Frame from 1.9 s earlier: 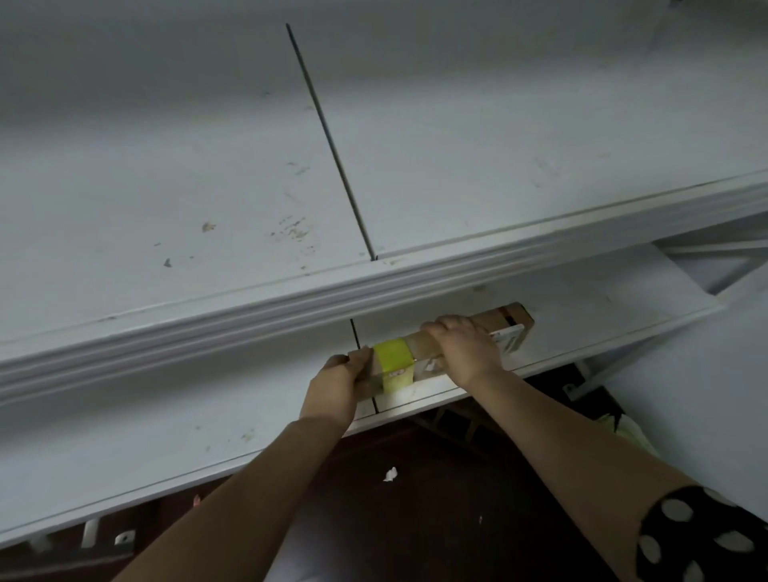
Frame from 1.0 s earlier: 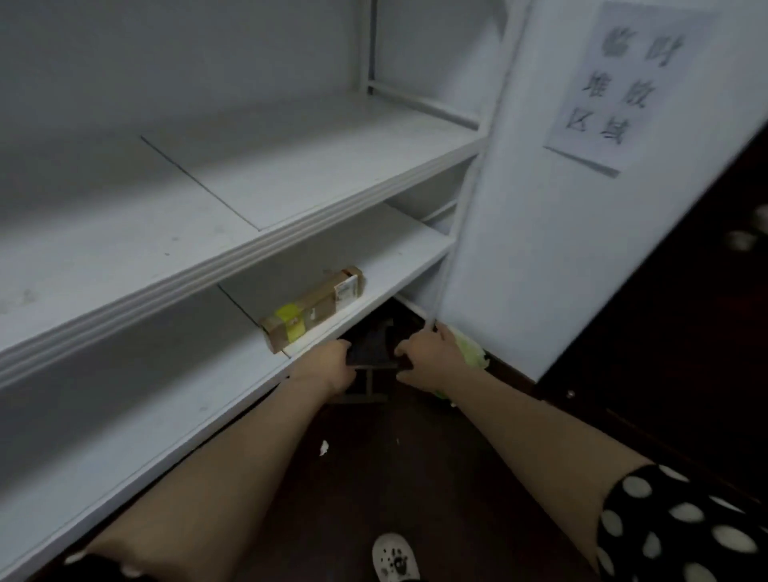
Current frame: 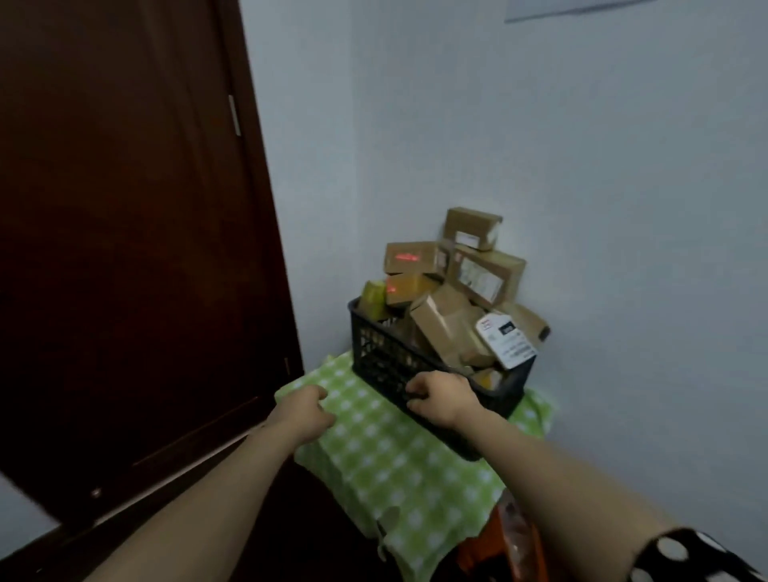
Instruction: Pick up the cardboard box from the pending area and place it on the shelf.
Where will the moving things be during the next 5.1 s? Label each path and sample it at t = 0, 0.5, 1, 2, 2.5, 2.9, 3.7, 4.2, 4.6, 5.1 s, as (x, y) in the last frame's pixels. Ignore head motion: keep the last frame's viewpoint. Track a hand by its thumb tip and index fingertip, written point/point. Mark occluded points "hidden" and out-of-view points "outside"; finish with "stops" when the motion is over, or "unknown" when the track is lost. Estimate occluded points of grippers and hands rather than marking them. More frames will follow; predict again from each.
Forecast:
small cardboard box with full-face white label: (506, 338) (500, 320) (509, 341) (400, 285) (265, 262) (196, 279) outside hidden hidden hidden
left hand: (336, 415)/(322, 391) (417, 305)/(412, 306) (485, 311)/(495, 303) (382, 298)/(381, 285) (255, 299)/(245, 289) (184, 328)/(166, 315) outside unknown
right hand: (406, 398)/(404, 384) (494, 319)/(494, 298) (529, 349)/(544, 328) (407, 254)/(392, 238) (285, 263)/(270, 241) (218, 278)/(197, 252) outside unknown

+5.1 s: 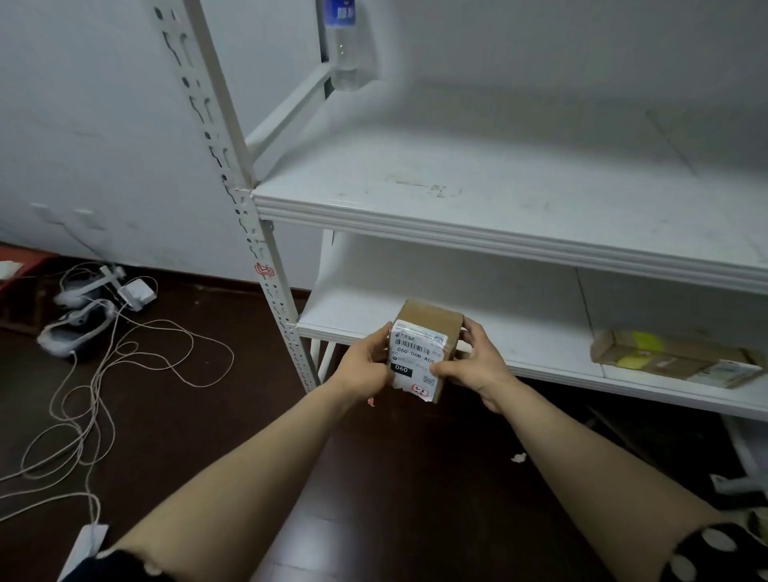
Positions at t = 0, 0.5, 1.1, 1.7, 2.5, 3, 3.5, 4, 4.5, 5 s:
small cardboard box with full-face white label: (422, 349) (390, 307) stops
left hand: (385, 384)/(401, 328) (376, 332)/(375, 304) (368, 331)/(350, 303) (496, 447)/(502, 399) unknown
right hand: (430, 373)/(451, 317) (392, 330)/(409, 293) (397, 327)/(429, 286) (526, 463)/(592, 419) unknown

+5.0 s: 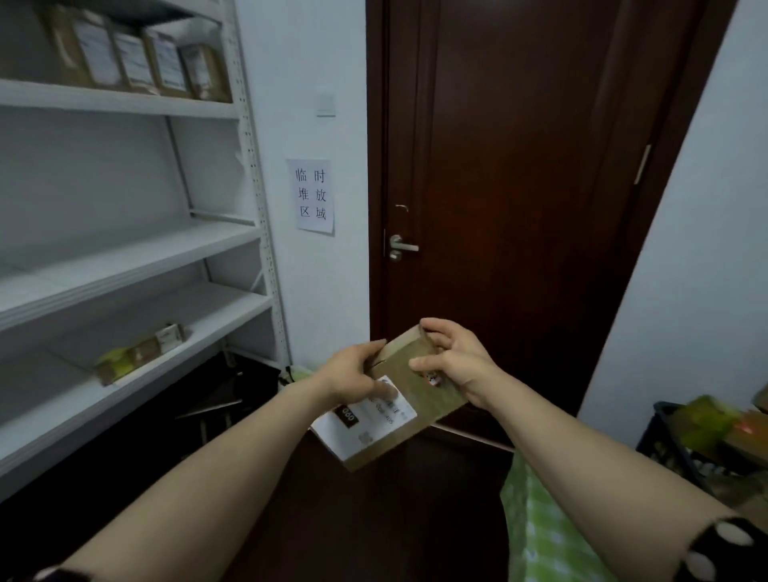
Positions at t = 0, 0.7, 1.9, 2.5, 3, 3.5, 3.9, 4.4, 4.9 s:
tall flat cardboard box with 060 label: (386, 398) (337, 385) (105, 450) (13, 459) outside outside outside outside outside
left hand: (398, 391)/(386, 338) (327, 374)/(317, 360) (78, 426)/(80, 421) outside outside outside outside outside outside
right hand: (409, 365)/(419, 323) (364, 390)/(365, 362) (121, 427)/(149, 393) (27, 424)/(36, 407) outside outside outside outside outside

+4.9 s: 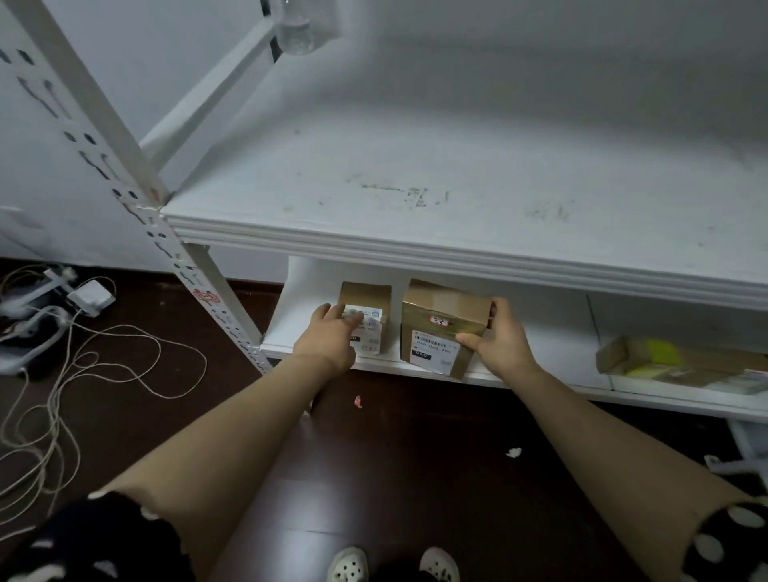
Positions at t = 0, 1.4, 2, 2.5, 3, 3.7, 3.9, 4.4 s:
tall flat cardboard box with 060 label: (442, 329) (424, 326) stops
left hand: (347, 342)/(360, 303) (386, 368)/(396, 347) outside unknown
right hand: (456, 336)/(478, 303) (508, 385)/(540, 340) outside unknown

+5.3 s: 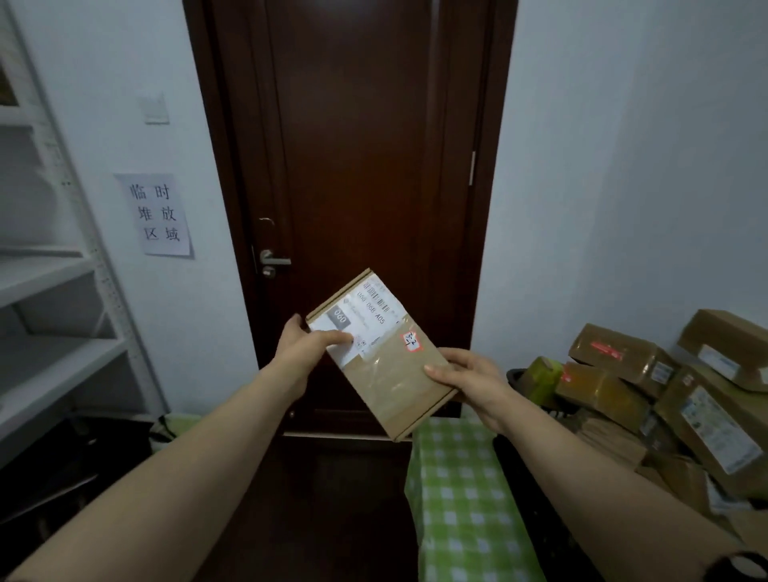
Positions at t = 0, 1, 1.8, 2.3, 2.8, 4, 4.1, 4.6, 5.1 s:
wide flat cardboard box with clear tape: (382, 354) (300, 392) outside hidden outside outside outside outside outside
left hand: (350, 342)/(317, 317) (237, 412)/(238, 374) outside unknown
right hand: (423, 372)/(428, 356) (336, 368)/(351, 337) outside unknown

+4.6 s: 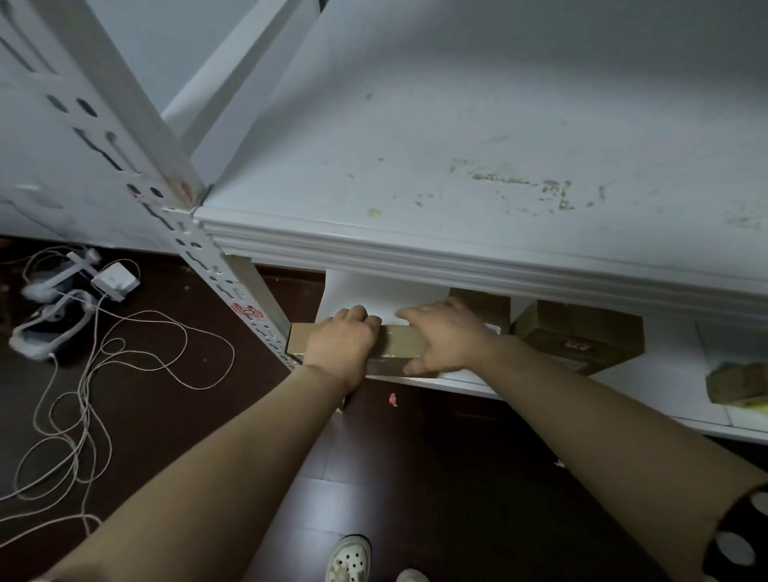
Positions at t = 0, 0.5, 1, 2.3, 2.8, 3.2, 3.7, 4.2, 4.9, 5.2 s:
left hand: (360, 347)/(373, 319) (352, 328)/(373, 289) (342, 356)/(368, 303) unknown
right hand: (401, 364)/(395, 314) (406, 332)/(396, 311) (415, 354)/(398, 300) unknown

